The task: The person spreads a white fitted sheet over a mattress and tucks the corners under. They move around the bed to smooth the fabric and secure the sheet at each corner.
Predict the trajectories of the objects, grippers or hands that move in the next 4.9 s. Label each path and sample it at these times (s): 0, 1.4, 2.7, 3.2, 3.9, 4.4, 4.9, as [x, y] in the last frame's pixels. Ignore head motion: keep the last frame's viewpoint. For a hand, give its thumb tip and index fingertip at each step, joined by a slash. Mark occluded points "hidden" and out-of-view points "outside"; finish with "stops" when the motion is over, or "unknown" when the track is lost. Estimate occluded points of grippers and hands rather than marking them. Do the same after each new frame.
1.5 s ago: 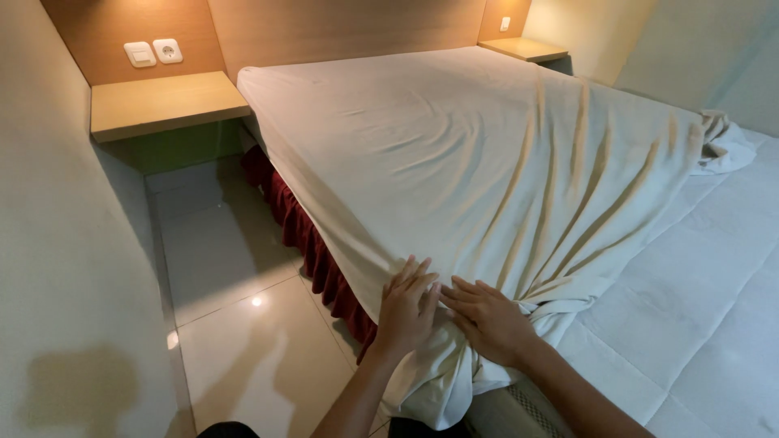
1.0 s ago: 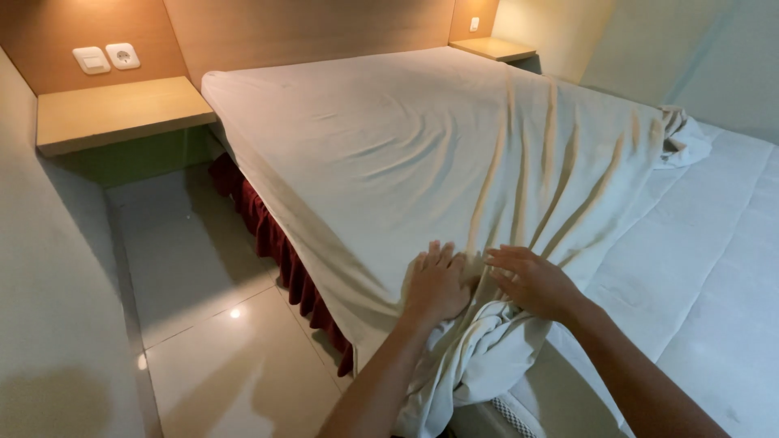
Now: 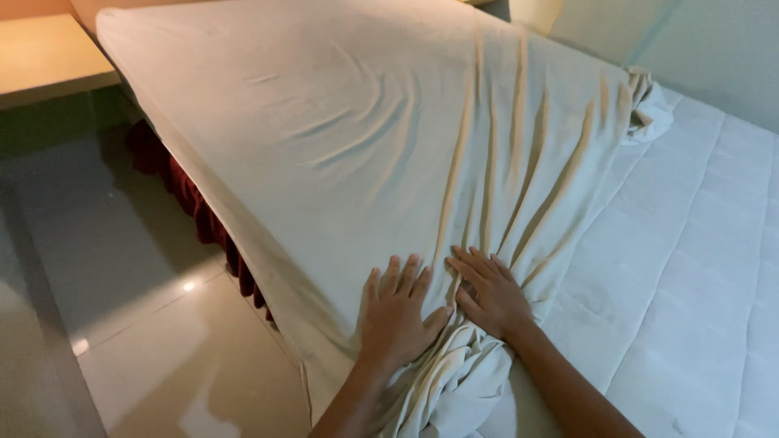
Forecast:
white fitted sheet: [408, 152] [406, 239] [400, 259] [379, 283] [384, 282] [381, 289] [388, 296]
left hand: [448, 309]/[426, 264] [436, 374]/[422, 334] [431, 379]/[404, 345] [469, 419]/[410, 367] [461, 437]/[418, 388] outside/[413, 396] outside/[412, 406]
right hand: [460, 293]/[452, 258] [455, 356]/[449, 317] [432, 363]/[427, 321] [471, 408]/[434, 331] [460, 420]/[435, 353] [463, 429]/[433, 360] outside/[431, 371]

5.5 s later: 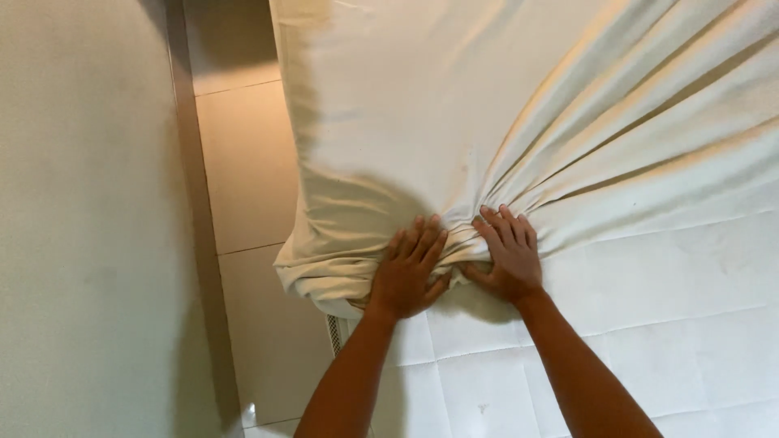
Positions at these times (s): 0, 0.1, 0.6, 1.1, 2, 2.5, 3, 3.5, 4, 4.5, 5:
white fitted sheet: [499, 122] [503, 117] [490, 132] [484, 149] [479, 134] [478, 148] [488, 158] [511, 157] [508, 153] [524, 152] [528, 163]
left hand: [447, 277]/[443, 231] [448, 278]/[445, 233] [445, 274]/[442, 233] [434, 269]/[442, 236] [450, 306]/[461, 277] [463, 318]/[460, 276] [397, 292]/[404, 253] [426, 289]/[430, 266] [452, 282]/[454, 260] [454, 280]/[456, 256] [460, 335]/[459, 311]
right hand: [461, 268]/[476, 221] [459, 267]/[477, 222] [453, 281]/[475, 223] [465, 262]/[466, 220] [474, 307]/[482, 268] [470, 313]/[486, 264] [478, 310]/[500, 263] [464, 282]/[455, 249] [470, 274]/[460, 252] [475, 279]/[467, 251] [486, 335]/[479, 299]

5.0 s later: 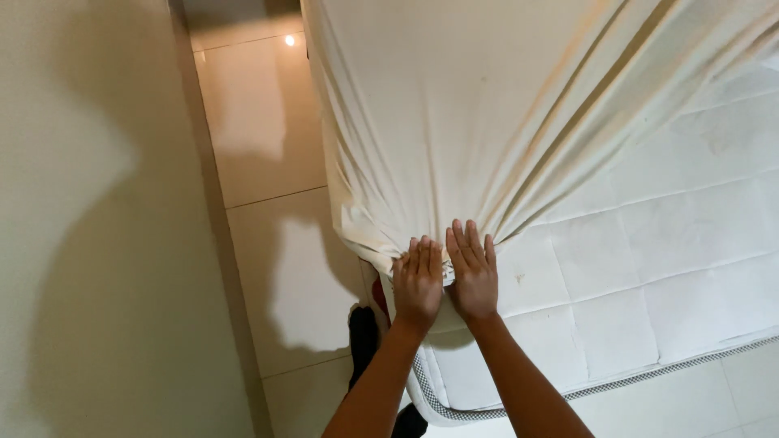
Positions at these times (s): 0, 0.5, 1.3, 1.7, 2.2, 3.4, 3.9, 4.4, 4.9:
white fitted sheet: [487, 97] [471, 126] [445, 154] [439, 147] [444, 123] outside stops
left hand: [435, 264]/[433, 243] [431, 305]/[426, 283] [422, 306]/[421, 281] [415, 280]/[411, 258] [415, 284]/[414, 258] outside outside outside unknown
right hand: [458, 262]/[449, 229] [447, 303]/[443, 270] [435, 301]/[438, 267] [429, 272]/[428, 243] [427, 293]/[426, 261] outside outside outside unknown

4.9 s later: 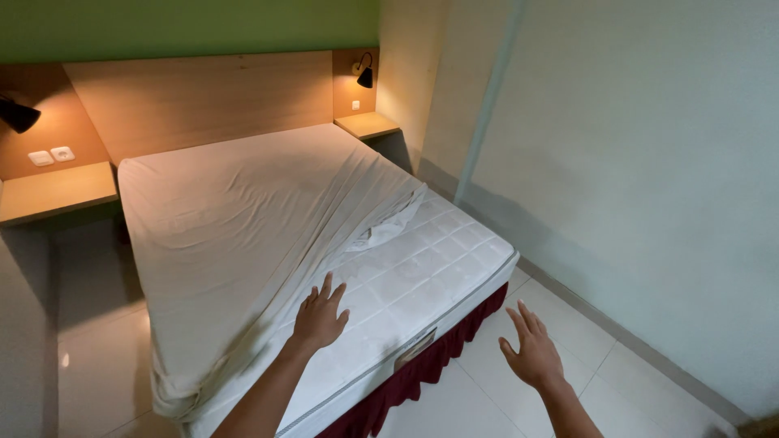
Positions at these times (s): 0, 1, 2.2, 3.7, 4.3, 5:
left hand: [347, 313]/[343, 284] [423, 234]/[417, 214] [471, 184]/[461, 170] [463, 157]/[452, 148] [439, 159]/[427, 152] [425, 181]/[413, 177]
right hand: [501, 340]/[510, 309] [539, 251]/[543, 229] [562, 187]/[560, 173] [492, 143]/[486, 132] [468, 139]/[461, 131] [431, 159]/[420, 154]

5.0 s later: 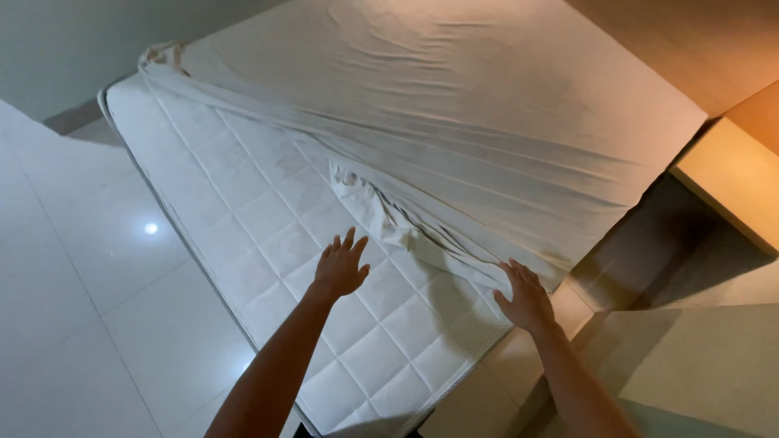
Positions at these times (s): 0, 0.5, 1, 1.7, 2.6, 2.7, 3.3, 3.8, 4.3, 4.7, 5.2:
white fitted sheet: [456, 122] [456, 122] [470, 195] [458, 193] [452, 178] [448, 180] [455, 192] [459, 195] [454, 199] stops
left hand: [366, 268]/[364, 237] [409, 281]/[408, 243] [427, 273]/[446, 231] [435, 258]/[444, 229] [424, 267]/[439, 251] [423, 277]/[437, 260] [430, 287]/[440, 260] [429, 285]/[440, 259] [436, 284]/[441, 257] [439, 280]/[445, 255] [433, 284]/[438, 270]
right hand: [494, 292]/[502, 262] [460, 286]/[474, 244] [449, 276]/[473, 242] [457, 268]/[469, 245] [462, 271]/[461, 249] [458, 282]/[461, 258] [446, 284]/[469, 263] [464, 281]/[485, 255] [476, 257]/[473, 242] [476, 293]/[478, 275] [479, 300]/[480, 280]

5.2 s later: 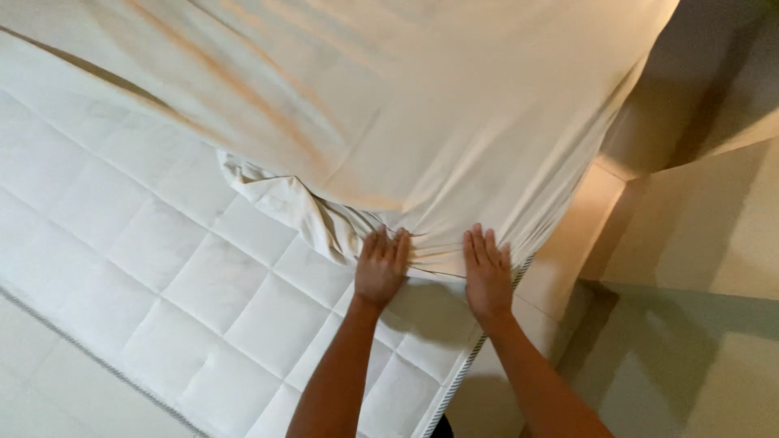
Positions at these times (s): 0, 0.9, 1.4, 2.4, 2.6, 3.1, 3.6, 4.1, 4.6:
white fitted sheet: [396, 109] [395, 117] [409, 106] [404, 110] [405, 115] [378, 114] [342, 144] [313, 133] [303, 165]
left hand: [399, 255]/[403, 231] [408, 274]/[419, 248] [410, 273]/[418, 245] [418, 274]/[421, 243] [416, 282]/[423, 246] [412, 294]/[419, 262] [407, 278]/[416, 267] [405, 268]/[409, 258] [414, 313]/[422, 307]
right hand: [474, 261]/[469, 231] [435, 276]/[454, 243] [433, 271]/[453, 243] [441, 272]/[455, 243] [450, 276]/[457, 247] [444, 282]/[453, 254] [443, 261]/[453, 237] [444, 270]/[450, 246] [452, 270]/[458, 253]

